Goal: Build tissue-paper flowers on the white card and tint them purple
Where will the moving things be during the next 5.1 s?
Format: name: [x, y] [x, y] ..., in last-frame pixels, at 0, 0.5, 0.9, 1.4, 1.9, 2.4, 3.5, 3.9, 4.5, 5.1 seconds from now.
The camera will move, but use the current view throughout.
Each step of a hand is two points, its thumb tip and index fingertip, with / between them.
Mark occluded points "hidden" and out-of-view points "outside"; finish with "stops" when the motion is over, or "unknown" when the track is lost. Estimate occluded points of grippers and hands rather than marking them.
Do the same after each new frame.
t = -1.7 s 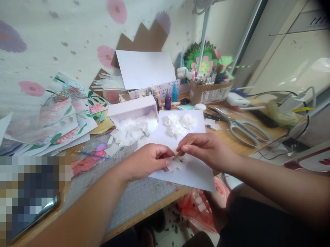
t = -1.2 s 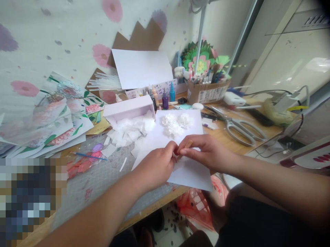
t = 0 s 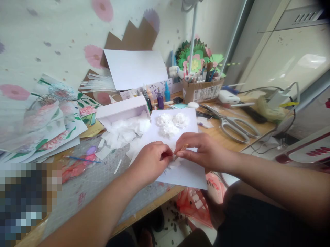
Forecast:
thin wooden stick: [175, 156] [175, 156] [178, 149] [170, 136] [166, 146] [174, 156] [177, 157] [176, 158] [177, 156] [173, 155]
small white tissue square: hidden hidden hidden hidden hidden [147, 145] [148, 142] [153, 146] [175, 154] [173, 157]
left hand: [171, 155]/[172, 159] [165, 155]/[169, 159] [164, 162]/[174, 162] [128, 133]/[132, 133] [124, 136]/[126, 138] [145, 142]/[144, 145] [146, 145]/[147, 139] [149, 148]/[152, 141] [173, 157]/[173, 155] [175, 156]/[174, 155]
right hand: [176, 154]/[177, 158] [174, 154]/[176, 159] [178, 140]/[180, 147] [174, 126]/[175, 133] [166, 137]/[168, 144] [172, 150]/[174, 156] [180, 155]/[177, 159] [179, 155]/[178, 159] [180, 155]/[180, 158] [175, 155]/[175, 159]

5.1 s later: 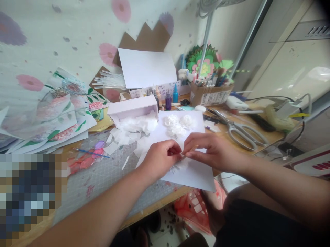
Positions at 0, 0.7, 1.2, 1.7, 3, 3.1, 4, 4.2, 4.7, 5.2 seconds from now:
thin wooden stick: [183, 155] [185, 152] [185, 159] [189, 158] [184, 155] [183, 156] [184, 160] [184, 157] [177, 159] [183, 161]
small white tissue square: hidden hidden [153, 150] [157, 148] [180, 155] [179, 157] hidden hidden hidden hidden
small white tissue square: hidden hidden hidden hidden hidden hidden hidden hidden [159, 152] [171, 162]
left hand: [183, 157]/[181, 156] [163, 153]/[167, 155] [152, 152]/[155, 147] [155, 147]/[152, 148] [177, 160]/[176, 159] [178, 159]/[176, 159] [147, 140]/[149, 139] [148, 149]/[151, 142] [157, 153]/[157, 155] [172, 161]/[167, 158]
right hand: [186, 155]/[185, 159] [188, 146]/[187, 152] [187, 155]/[186, 160] [190, 154]/[190, 159] [188, 151]/[187, 154] [186, 154]/[185, 157] [186, 156]/[184, 160] [188, 153]/[186, 156] [182, 155]/[179, 159] [186, 156]/[186, 161]

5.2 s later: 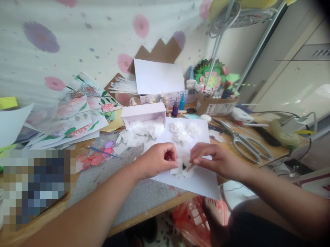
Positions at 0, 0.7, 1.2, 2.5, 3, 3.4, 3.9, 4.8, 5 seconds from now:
thin wooden stick: [189, 167] [185, 165] [188, 158] [184, 166] [186, 166] [186, 168] [190, 160] stops
small white tissue square: hidden hidden hidden [153, 148] [172, 156] [181, 162] [183, 163] hidden hidden
left hand: [178, 165]/[174, 162] [182, 162]/[179, 161] [177, 168]/[180, 166] [150, 150]/[147, 150] [169, 155]/[167, 156] [178, 159]/[181, 162] [181, 164]/[180, 165] [170, 162]/[174, 164] [157, 145]/[158, 146]
right hand: [192, 162]/[192, 167] [187, 162]/[186, 167] [193, 152]/[192, 156] [183, 165]/[182, 170] [189, 163]/[186, 166] [188, 166]/[188, 170] [194, 154]/[193, 159] [189, 154]/[188, 158] [190, 156]/[189, 161]

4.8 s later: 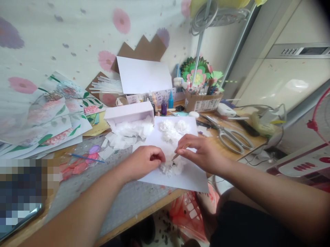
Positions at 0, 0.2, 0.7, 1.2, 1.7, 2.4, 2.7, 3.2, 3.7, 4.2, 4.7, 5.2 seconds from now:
thin wooden stick: [175, 156] [176, 159] [173, 160] [171, 162] [173, 163] [176, 158] [177, 157] [165, 138] [156, 138] [165, 138] [176, 154] [176, 165]
small white tissue square: hidden hidden hidden hidden hidden hidden [145, 148] [156, 148] [151, 144] [157, 148] [165, 153] [173, 160]
left hand: [159, 162]/[164, 163] [145, 146]/[147, 147] [140, 149]/[140, 148] [146, 151]/[144, 153] [145, 149]/[149, 145] [145, 147]/[147, 142] [145, 145]/[144, 147] [154, 144]/[151, 147] [151, 140]/[152, 141] [154, 143]/[153, 146] [161, 150]/[158, 151] [171, 157]/[169, 160]
right hand: [177, 152]/[176, 157] [177, 154]/[177, 159] [175, 157]/[174, 161] [172, 159]/[171, 163] [174, 159]/[173, 163] [179, 153]/[177, 158] [179, 152]/[177, 156] [170, 130]/[169, 136] [159, 128]/[160, 135] [171, 128]/[169, 135] [180, 152]/[178, 153] [180, 167]/[175, 168]

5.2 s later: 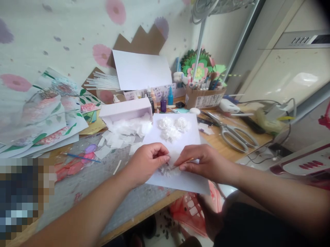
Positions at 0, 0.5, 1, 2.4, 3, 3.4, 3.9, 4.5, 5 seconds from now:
thin wooden stick: [175, 166] [177, 156] [171, 160] [178, 154] [180, 154] [177, 154] [211, 101] [174, 157] [174, 162]
small white tissue square: hidden hidden hidden hidden hidden [141, 140] [137, 139] [165, 146] [169, 158]
left hand: [170, 157]/[168, 160] [169, 161]/[168, 163] [167, 160]/[168, 163] [158, 161]/[163, 162] [150, 154]/[149, 148] [142, 143]/[144, 139] [135, 130]/[133, 135] [161, 151]/[158, 148] [167, 157]/[165, 157]
right hand: [178, 168]/[173, 169] [182, 153]/[179, 155] [172, 156]/[172, 160] [177, 146]/[178, 154] [179, 147]/[180, 154] [177, 146]/[179, 154] [225, 96]/[215, 102] [176, 151]/[178, 156] [176, 160]/[174, 162]

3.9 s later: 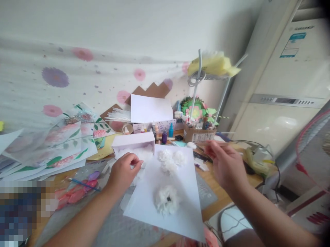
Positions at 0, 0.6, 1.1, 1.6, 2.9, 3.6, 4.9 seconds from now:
thin wooden stick: [202, 145] [172, 192] [172, 197] [177, 191] [172, 192] [172, 196] [173, 197]
small white tissue square: [141, 169] [165, 179] [168, 193] [170, 193] [167, 198] hidden hidden
left hand: [141, 161]/[138, 165] [162, 184]/[159, 181] [166, 191]/[165, 191] [169, 190]/[165, 189] [165, 200]/[167, 197] [155, 192]/[162, 198] [144, 169]/[143, 171]
right hand: [211, 143]/[205, 145] [174, 185]/[176, 191] [174, 195]/[172, 197] [180, 187]/[180, 191] [173, 186]/[174, 191] [174, 192]/[175, 198] [175, 195]/[173, 199]

